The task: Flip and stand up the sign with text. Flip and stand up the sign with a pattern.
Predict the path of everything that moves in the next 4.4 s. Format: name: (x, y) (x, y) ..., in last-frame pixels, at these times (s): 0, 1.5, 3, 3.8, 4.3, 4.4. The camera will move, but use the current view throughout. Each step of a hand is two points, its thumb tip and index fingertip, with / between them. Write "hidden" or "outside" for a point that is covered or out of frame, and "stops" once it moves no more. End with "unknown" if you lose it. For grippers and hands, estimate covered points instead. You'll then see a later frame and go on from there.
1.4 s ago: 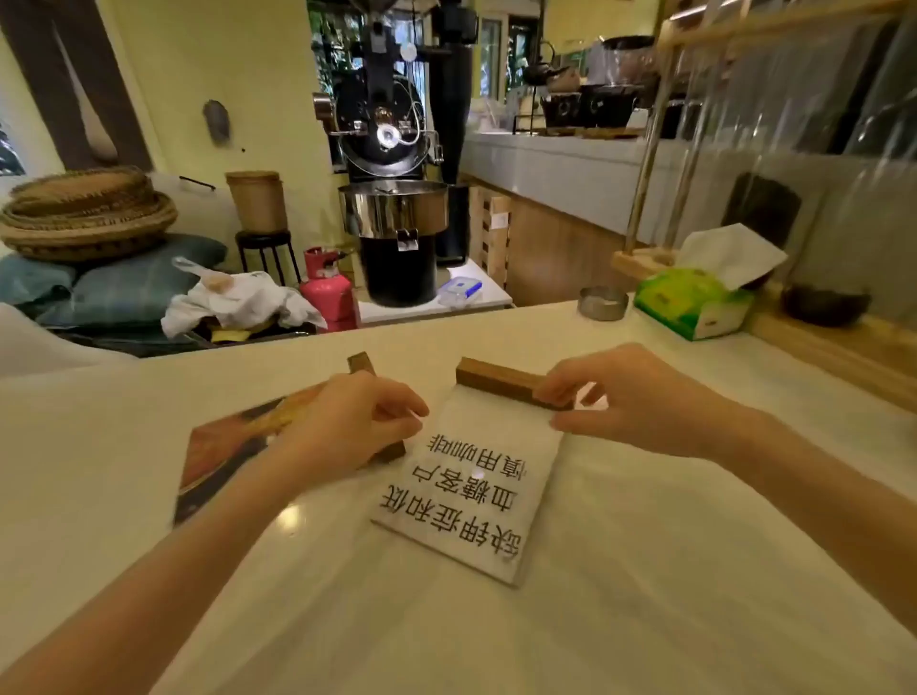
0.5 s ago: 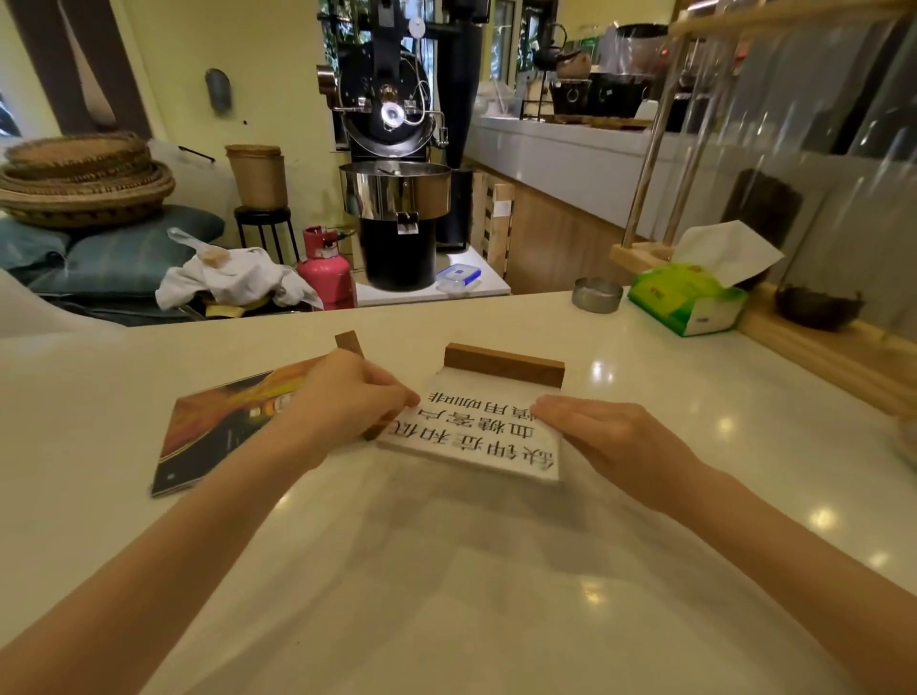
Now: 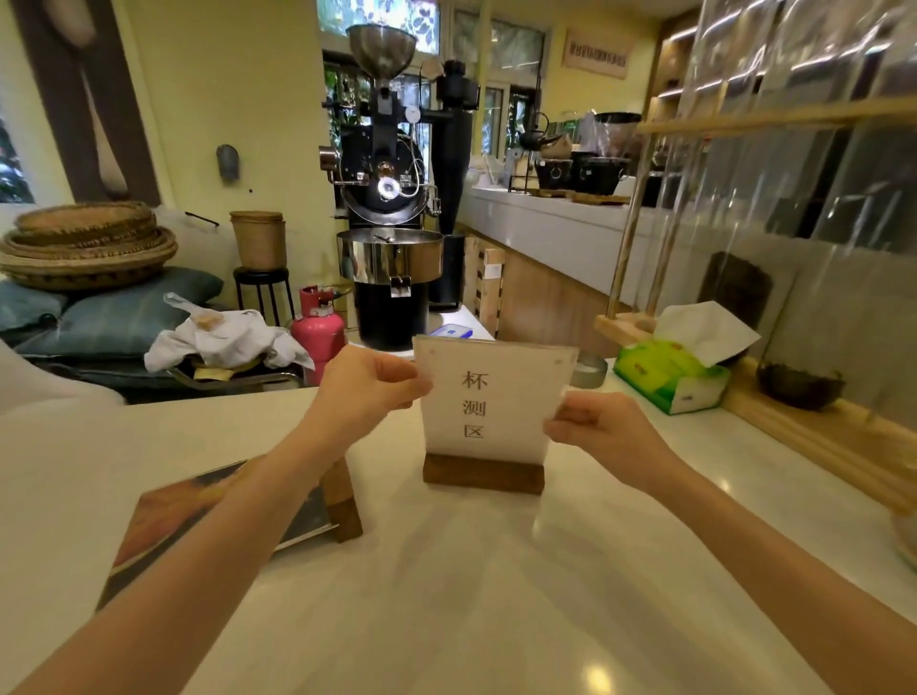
cartoon picture sign with wooden base: (215, 516) (211, 516) (333, 424) (368, 420) (377, 422) (377, 422)
left hand: (429, 377)/(431, 365) (179, 574)/(192, 504) (353, 391)/(320, 316) (403, 378)/(385, 308) (419, 357)/(394, 280) (427, 350)/(390, 273)
right hand: (545, 425)/(539, 417) (263, 539)/(239, 501) (357, 468)/(357, 454) (383, 465)/(386, 453) (468, 460)/(467, 445) (501, 453)/(498, 446)

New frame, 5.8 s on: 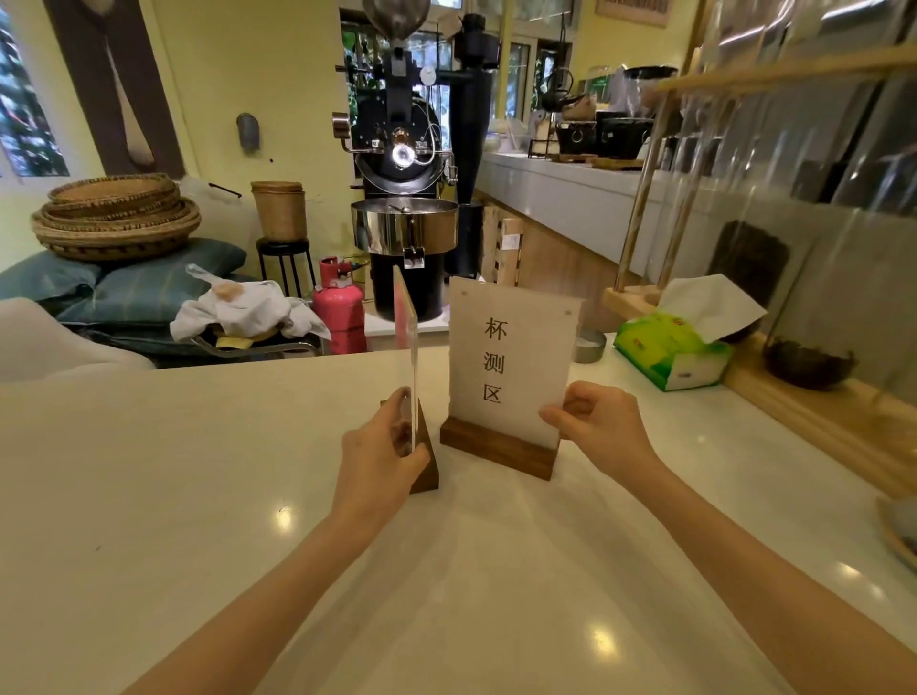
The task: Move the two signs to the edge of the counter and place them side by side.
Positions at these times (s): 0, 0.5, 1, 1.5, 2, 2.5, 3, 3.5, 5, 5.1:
white text sign with wooden base: (507, 375) (675, 383) (809, 379) (878, 373) outside outside outside stops
cartoon picture sign with wooden base: (408, 375) (570, 372) (691, 366) (765, 359) (793, 359) (795, 360) (781, 366) (792, 367) (820, 380) (821, 380)
left hand: (426, 440)/(408, 377) (577, 440)/(577, 382) (699, 433)/(682, 375) (782, 429)/(745, 368) (820, 423)/(774, 366) (822, 430)/(779, 375) (792, 469)/(769, 418) (790, 470)/(768, 424) (820, 496)/(798, 456) (820, 497)/(798, 458)
right hand: (539, 408)/(545, 404) (691, 427)/(708, 437) (807, 427)/(812, 428) (849, 422)/(862, 439) (869, 418)/(884, 443) (869, 416)/(882, 428) (844, 388)/(847, 370) (842, 388)/(830, 386) (884, 408)/(872, 400) (884, 410)/(871, 402)

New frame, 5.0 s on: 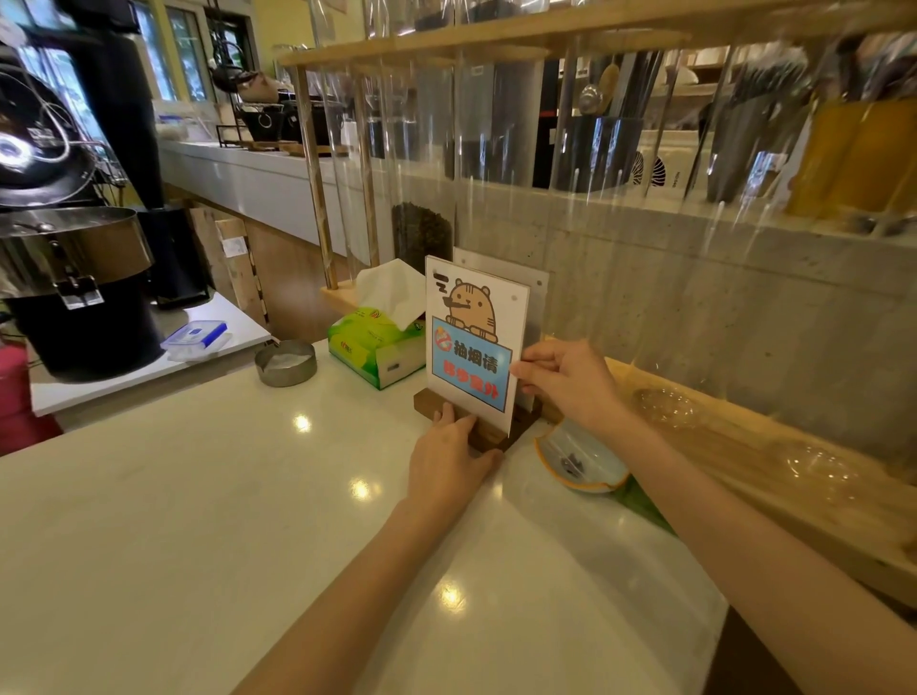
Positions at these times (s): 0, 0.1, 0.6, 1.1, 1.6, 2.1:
right hand: (516, 363)/(511, 356) (516, 365)/(510, 358) (543, 378)/(550, 360) (530, 375)/(530, 368) (524, 373)/(523, 364) (523, 382)/(525, 345)

